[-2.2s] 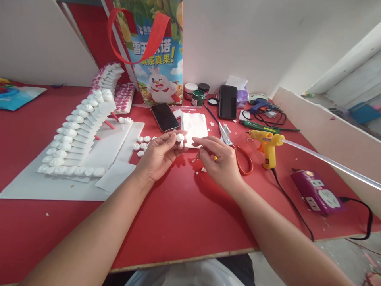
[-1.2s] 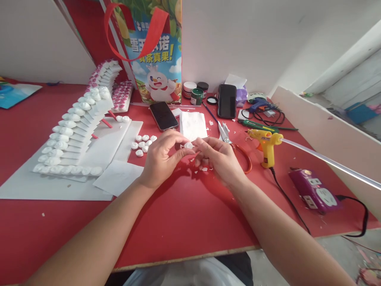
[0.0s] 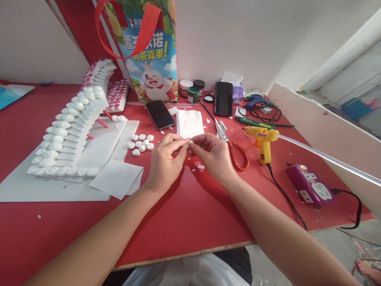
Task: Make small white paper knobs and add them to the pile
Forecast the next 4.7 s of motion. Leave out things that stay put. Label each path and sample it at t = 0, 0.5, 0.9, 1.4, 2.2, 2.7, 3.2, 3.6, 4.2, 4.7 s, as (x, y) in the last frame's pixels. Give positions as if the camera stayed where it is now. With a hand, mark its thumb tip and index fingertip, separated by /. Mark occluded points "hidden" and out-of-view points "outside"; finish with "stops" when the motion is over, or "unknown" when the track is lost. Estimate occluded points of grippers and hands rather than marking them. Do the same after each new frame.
scissors with yellow and red handles: (227, 141) (227, 141) (227, 141) (227, 141) (222, 147) (226, 147) (229, 162) (213, 168) (211, 166) (212, 169)
right hand: (189, 144)/(192, 144) (187, 143)/(190, 142) (188, 144)/(190, 144) (188, 145)/(191, 146) (218, 139)/(220, 148) (228, 157)/(232, 151) (211, 176)/(226, 157) (197, 182)/(214, 159) (196, 178)/(209, 156) (201, 174)/(210, 165)

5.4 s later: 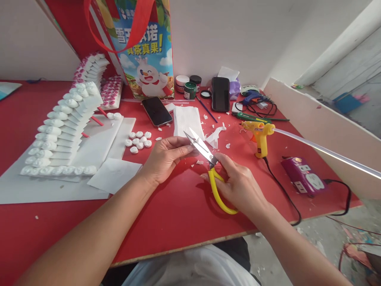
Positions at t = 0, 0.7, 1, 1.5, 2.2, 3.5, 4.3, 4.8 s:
small white paper knob: hidden (191, 140) (188, 138) (186, 134) (188, 136) (191, 141) (168, 132) (157, 137)
scissors with yellow and red handles: (214, 167) (232, 149) (223, 147) (224, 150) stops
left hand: (197, 147)/(195, 143) (192, 143)/(192, 135) (188, 137)/(189, 134) (184, 132)/(186, 133) (190, 140)/(192, 133) (194, 143)/(195, 140) (171, 133)/(171, 130) (155, 136)/(158, 138)
right hand: (206, 172)/(212, 162) (223, 150)/(231, 150) (220, 148)/(229, 150) (187, 137)/(188, 139) (184, 138)/(190, 142) (190, 132)/(197, 145) (192, 127)/(194, 141) (200, 125)/(201, 134)

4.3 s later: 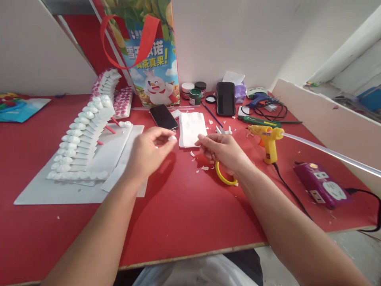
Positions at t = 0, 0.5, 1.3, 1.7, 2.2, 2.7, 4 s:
small white paper knob: (173, 139) (163, 143) (162, 143) (159, 144) stops
left hand: (176, 140)/(175, 137) (161, 142)/(163, 144) (161, 141)/(164, 143) (156, 129)/(159, 135) (156, 126)/(153, 134) (158, 129)/(156, 136) (160, 129)/(158, 137)
right hand: (195, 134)/(198, 147) (203, 132)/(204, 140) (204, 138)/(205, 132) (207, 138)/(204, 132) (163, 144)/(167, 137) (161, 146)/(169, 139) (168, 192)/(180, 164)

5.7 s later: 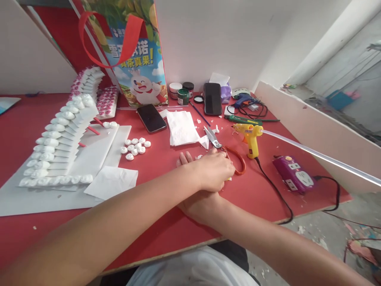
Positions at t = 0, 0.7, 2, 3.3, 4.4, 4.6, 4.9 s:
scissors with yellow and red handles: (221, 149) (242, 133) (234, 146) (229, 136) stops
white tissue sheet: hidden hidden hidden (179, 126) (178, 138) (180, 141) (185, 152)
left hand: (221, 176)/(220, 177) (223, 128)/(240, 133) (227, 156)/(242, 161) unknown
right hand: (171, 185)/(172, 164) (194, 169)/(209, 146) (191, 195)/(208, 171) (194, 131)/(189, 134) (189, 128)/(194, 135) (189, 130)/(193, 136) (201, 114)/(204, 129)

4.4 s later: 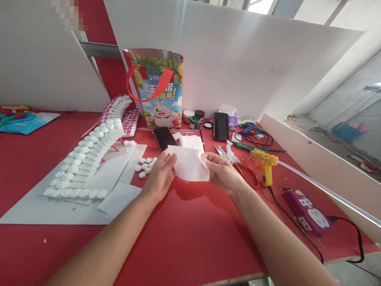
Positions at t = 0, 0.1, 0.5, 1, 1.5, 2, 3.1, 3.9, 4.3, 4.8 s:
white tissue sheet: (189, 164) (191, 167) (193, 177) (194, 177) (194, 189) (191, 191) (200, 186) (204, 182) stops
left hand: (177, 152)/(178, 148) (185, 160)/(180, 150) (189, 167)/(186, 156) (188, 166)/(188, 159) (193, 165)/(189, 172) (190, 165)/(188, 173) (190, 167)/(188, 166) (180, 165)/(185, 166) (197, 174)/(192, 162) (196, 171)/(189, 170)
right hand: (202, 159)/(204, 163) (202, 160)/(203, 163) (213, 147)/(213, 158) (204, 158)/(204, 153) (192, 165)/(201, 168) (192, 165)/(197, 169) (192, 177)/(198, 175) (206, 167)/(200, 166) (202, 167)/(200, 166) (199, 177)/(196, 169)

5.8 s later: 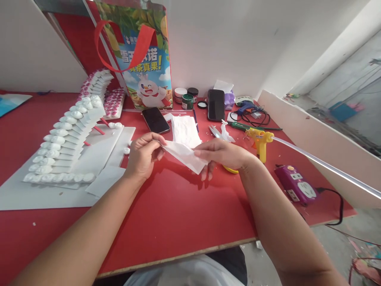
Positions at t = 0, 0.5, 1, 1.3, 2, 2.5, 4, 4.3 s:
white tissue sheet: (186, 156) (188, 159) (188, 151) (198, 169) (202, 165) (205, 167) (178, 155) (180, 154)
left hand: (163, 144)/(165, 145) (162, 146)/(164, 146) (158, 144)/(160, 143) (173, 154)/(175, 157) (183, 150)/(180, 152) (181, 152)/(186, 157) (179, 148)/(181, 165) (182, 151)/(178, 162)
right hand: (191, 153)/(192, 164) (195, 147)/(193, 147) (207, 139)/(198, 138) (179, 149)/(178, 159) (180, 152)/(187, 163) (186, 152)/(193, 158) (188, 156)/(192, 162) (187, 156)/(193, 162)

